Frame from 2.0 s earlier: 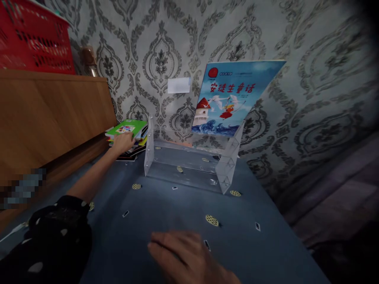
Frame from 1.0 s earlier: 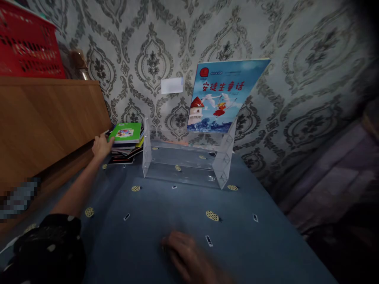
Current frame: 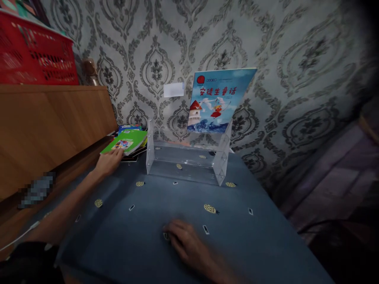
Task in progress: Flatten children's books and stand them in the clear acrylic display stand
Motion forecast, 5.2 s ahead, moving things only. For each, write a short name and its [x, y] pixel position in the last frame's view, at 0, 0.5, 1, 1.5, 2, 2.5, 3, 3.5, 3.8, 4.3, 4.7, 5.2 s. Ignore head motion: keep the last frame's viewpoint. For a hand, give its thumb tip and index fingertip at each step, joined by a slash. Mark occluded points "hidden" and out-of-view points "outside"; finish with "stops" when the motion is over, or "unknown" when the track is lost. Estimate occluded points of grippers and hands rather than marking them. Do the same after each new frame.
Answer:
green children's book: [125, 143] [125, 184] [126, 184] [122, 198] [137, 218] [170, 228] stops
left hand: [121, 156]/[123, 154] [127, 201]/[125, 202] [131, 166]/[130, 163] [125, 176]/[125, 173] [138, 189]/[138, 182] [168, 196]/[169, 186] [179, 206]/[182, 195] [167, 197]/[167, 191] [170, 198]/[171, 191] [185, 202]/[188, 194] [189, 204]/[195, 195] [190, 204]/[196, 196]
right hand: [170, 235]/[162, 236] [170, 234]/[161, 235] [169, 232]/[162, 235] [170, 230]/[164, 233] [175, 222]/[167, 217] [185, 208]/[183, 198] [187, 203]/[185, 192] [190, 205]/[187, 195] [191, 204]/[186, 196] [192, 203]/[186, 196] [195, 202]/[188, 195] [195, 202]/[191, 194]

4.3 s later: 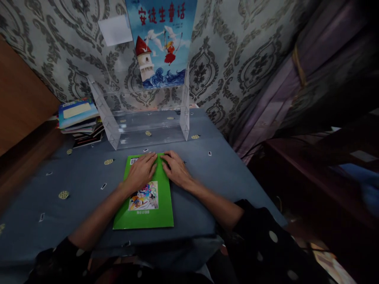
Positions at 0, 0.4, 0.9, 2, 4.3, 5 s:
left hand: [156, 164]/[159, 156] [160, 164]/[165, 155] [161, 164]/[166, 155] [162, 164]/[164, 157] [160, 206]/[163, 188] [152, 169]/[150, 157]
right hand: [163, 162]/[157, 158] [165, 161]/[159, 157] [165, 161]/[162, 155] [165, 162]/[162, 154] [168, 151]/[161, 146] [165, 156]/[158, 151]

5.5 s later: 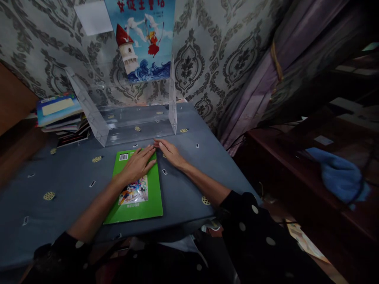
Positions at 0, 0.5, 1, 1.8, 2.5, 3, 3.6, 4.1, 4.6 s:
left hand: [156, 161]/[157, 149] [155, 160]/[159, 153] [155, 161]/[160, 158] [153, 155]/[158, 156] [154, 161]/[160, 158] [155, 163]/[160, 163] [154, 174]/[161, 168] [154, 182]/[160, 174] [155, 188]/[162, 177]
right hand: [158, 143]/[151, 140] [155, 148]/[149, 147] [154, 148]/[152, 154] [154, 148]/[151, 153] [153, 150]/[152, 157] [153, 153]/[156, 162] [154, 161]/[157, 169] [154, 168]/[155, 175] [155, 173]/[155, 178]

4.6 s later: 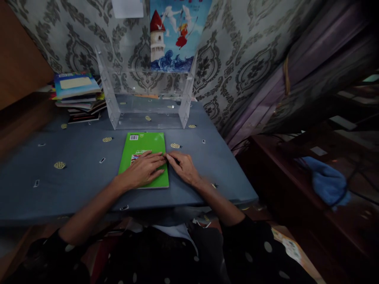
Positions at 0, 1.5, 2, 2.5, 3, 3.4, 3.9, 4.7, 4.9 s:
left hand: [163, 171]/[170, 162] [157, 200]/[165, 191] [123, 202]/[133, 193] [116, 193]/[126, 185] [122, 169]/[129, 168] [125, 155]/[130, 155] [130, 141]/[134, 138] [147, 139]/[151, 135] [154, 139]/[158, 135]
right hand: [166, 156]/[164, 162] [161, 190]/[151, 187] [124, 197]/[115, 192] [116, 185]/[111, 183] [121, 163]/[116, 163] [123, 149]/[119, 149] [133, 137]/[128, 135] [157, 139]/[152, 134] [161, 140]/[157, 134]

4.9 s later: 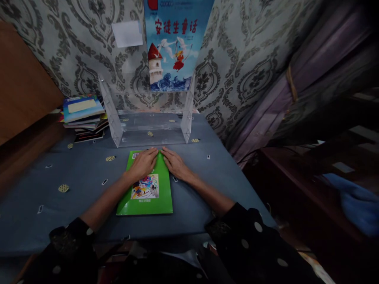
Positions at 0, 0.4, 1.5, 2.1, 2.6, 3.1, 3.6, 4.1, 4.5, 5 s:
left hand: [156, 158]/[160, 152] [162, 158]/[167, 151] [160, 156]/[165, 151] [151, 158]/[153, 151] [164, 165]/[169, 156] [163, 166]/[168, 159] [163, 171]/[169, 163] [163, 184]/[170, 173] [164, 195]/[172, 180] [166, 220]/[173, 196]
right hand: [163, 158]/[159, 151] [167, 156]/[162, 148] [167, 157]/[161, 150] [168, 155]/[162, 148] [168, 153]/[163, 148] [166, 157]/[160, 152] [166, 164]/[160, 156] [167, 175]/[160, 165] [168, 186]/[161, 173] [169, 206]/[163, 187]

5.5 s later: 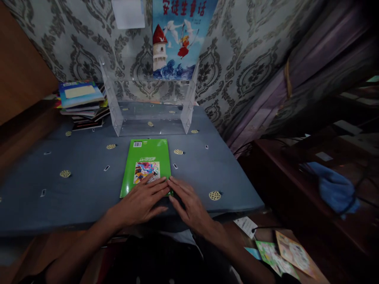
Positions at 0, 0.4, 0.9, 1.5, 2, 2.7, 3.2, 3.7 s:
left hand: [167, 209]/[174, 188] [162, 215]/[170, 195] [148, 213]/[156, 195] [136, 190]/[143, 175] [135, 169]/[139, 158] [137, 152]/[142, 144] [142, 151]/[145, 143] [141, 151]/[143, 142]
right hand: [171, 198]/[166, 179] [167, 206]/[160, 188] [151, 208]/[145, 188] [141, 182]/[133, 171] [138, 164]/[131, 155] [140, 150]/[134, 141] [145, 151]/[141, 142] [145, 149]/[139, 142]

